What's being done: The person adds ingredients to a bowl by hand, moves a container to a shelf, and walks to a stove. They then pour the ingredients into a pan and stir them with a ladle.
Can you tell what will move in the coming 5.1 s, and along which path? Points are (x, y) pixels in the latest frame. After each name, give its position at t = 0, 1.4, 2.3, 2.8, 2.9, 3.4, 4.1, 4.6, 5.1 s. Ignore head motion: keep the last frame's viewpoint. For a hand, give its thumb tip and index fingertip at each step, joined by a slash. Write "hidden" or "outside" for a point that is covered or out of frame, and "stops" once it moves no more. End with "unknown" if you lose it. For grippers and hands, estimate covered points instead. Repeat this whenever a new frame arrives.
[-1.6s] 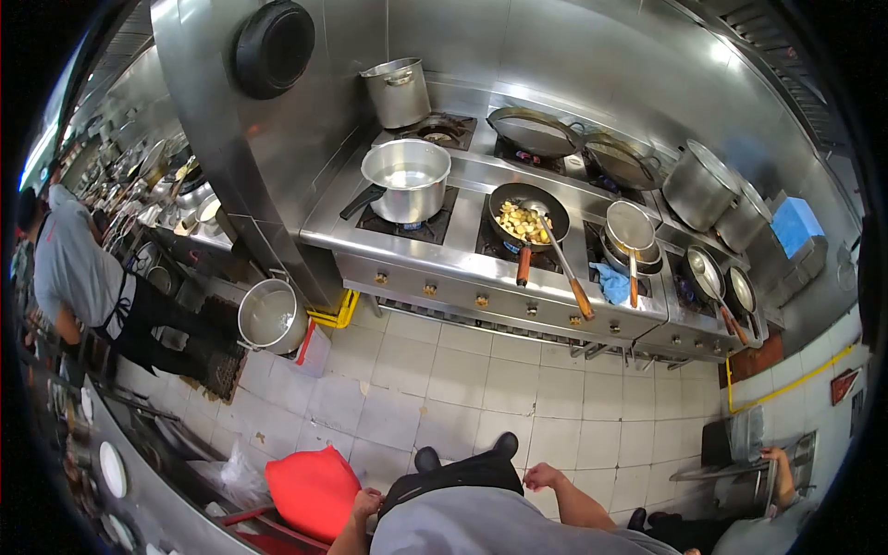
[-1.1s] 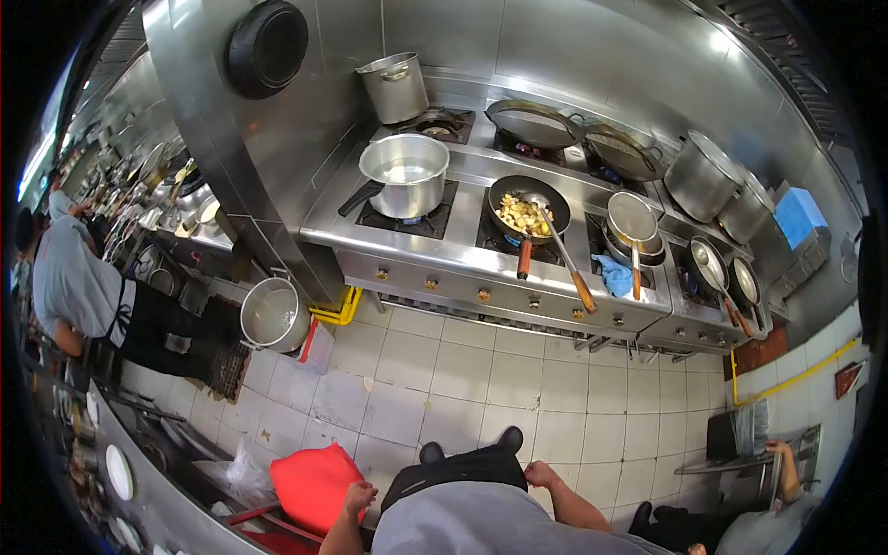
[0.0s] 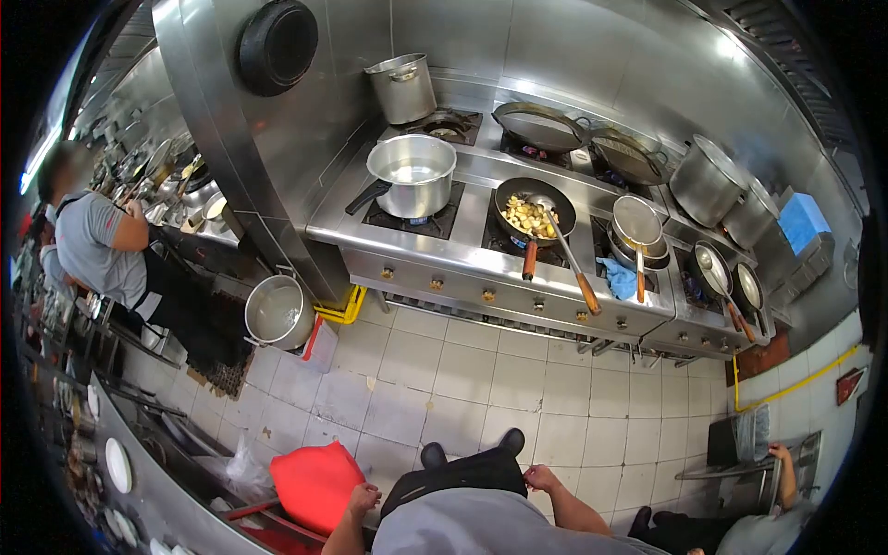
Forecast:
long metal ladle with wooden handle: (568, 254) (568, 254) (568, 254) (560, 254) (569, 257) (589, 260) (596, 271) (588, 264) (603, 259)
left hand: (381, 490)/(377, 488) (385, 487)/(383, 482) (410, 459)/(406, 454) (503, 295)/(507, 308) (513, 268)/(522, 282) (546, 274)/(541, 282) (538, 267)/(533, 279) (545, 277)/(539, 281) (550, 257)/(544, 255)
right hand: (523, 475)/(524, 476) (530, 473)/(530, 475) (596, 338)/(602, 332) (578, 278)/(578, 264) (593, 280)/(591, 265) (610, 282)/(609, 269) (618, 288)/(618, 276) (620, 279)/(616, 263) (644, 275)/(637, 262)

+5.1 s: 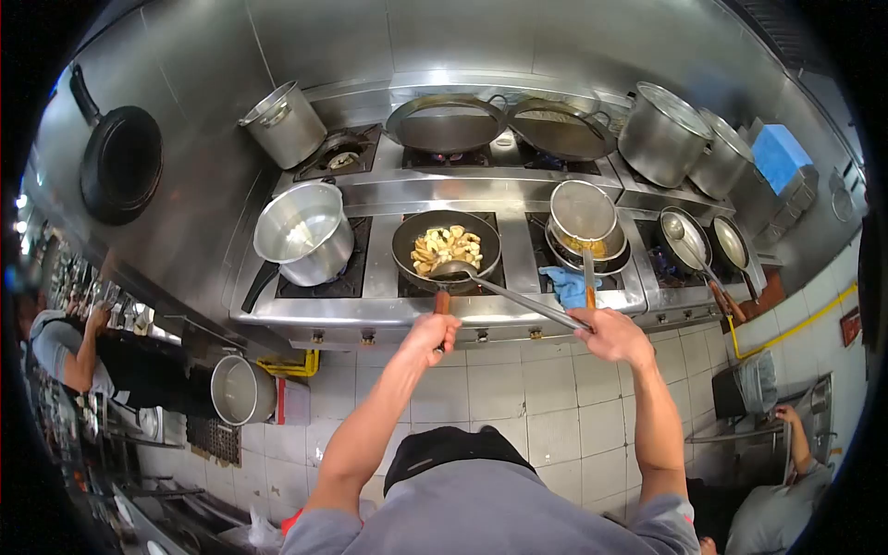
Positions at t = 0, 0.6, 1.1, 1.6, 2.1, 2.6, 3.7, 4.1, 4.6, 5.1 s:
long metal ladle with wooden handle: (530, 304) (519, 291) (496, 300) (503, 297) (524, 305) (527, 302) (505, 287) (518, 285) (508, 292) (506, 288)
left hand: (458, 320)/(450, 322) (457, 353)/(449, 352) (454, 353)/(446, 351) (456, 358)/(449, 356) (463, 353)/(459, 352) (461, 343)/(455, 344) (452, 331)/(448, 330) (442, 328)/(442, 332) stops
right hand: (582, 328)/(573, 308) (559, 323)/(554, 303) (537, 343)/(534, 320) (536, 337)/(533, 314) (573, 338)/(563, 316) (568, 335)/(562, 318) (537, 325)/(536, 305) (547, 335)/(547, 317) (538, 328)/(539, 310) (531, 331)/(531, 309)

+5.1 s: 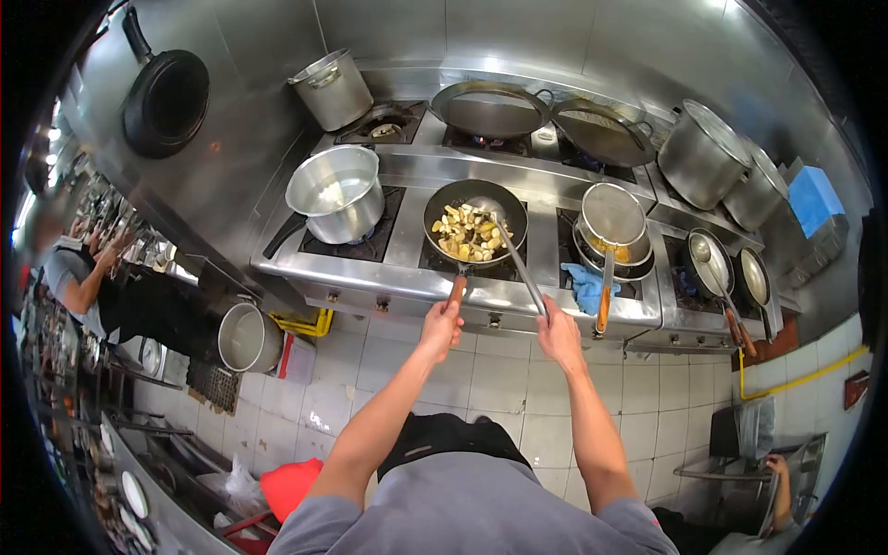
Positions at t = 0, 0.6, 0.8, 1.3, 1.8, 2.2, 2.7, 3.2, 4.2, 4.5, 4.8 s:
left hand: (456, 299)/(457, 304) (448, 300)/(456, 307) (423, 355)/(431, 360) (357, 491)/(353, 492) (380, 483)/(377, 481) (415, 500)/(410, 499) (442, 503)/(432, 499) (422, 510)/(419, 502) (389, 517)/(384, 511) (383, 508)/(379, 502) (381, 501)/(378, 494)
right hand: (542, 319)/(546, 298) (522, 305)/(539, 288) (558, 335)/(557, 334) (491, 479)/(491, 478) (470, 477)/(475, 470) (529, 476)/(531, 476) (550, 484)/(549, 484) (537, 480)/(537, 483) (478, 493)/(491, 481) (506, 488)/(511, 486) (517, 495)/(518, 495)

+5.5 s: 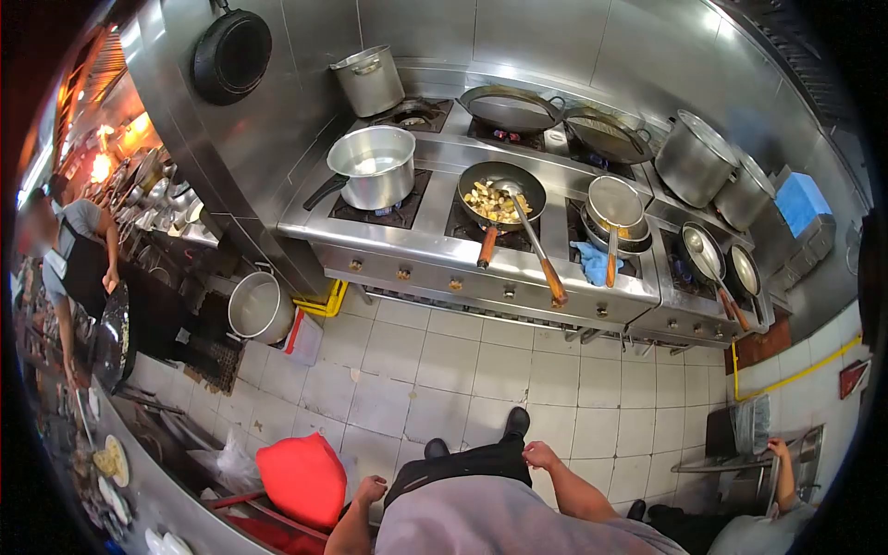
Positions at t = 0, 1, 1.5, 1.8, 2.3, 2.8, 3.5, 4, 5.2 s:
long metal ladle with wooden handle: (534, 240) (534, 240) (534, 240) (534, 240) (545, 231) (559, 212) (571, 216) (564, 207) (549, 227)
left hand: (386, 484)/(386, 479) (392, 483)/(391, 479) (405, 466)/(405, 463) (437, 381)/(438, 384) (475, 239)/(486, 250) (497, 239)/(500, 249) (514, 243)/(510, 242) (514, 252)/(509, 247) (503, 260)/(496, 255)
right hand: (523, 451)/(524, 450) (527, 457)/(529, 457) (558, 382)/(552, 384) (557, 272)/(566, 262) (545, 254)/(549, 252) (586, 224)/(587, 217) (604, 241)/(606, 240) (597, 234)/(600, 233) (580, 253)/(580, 242)

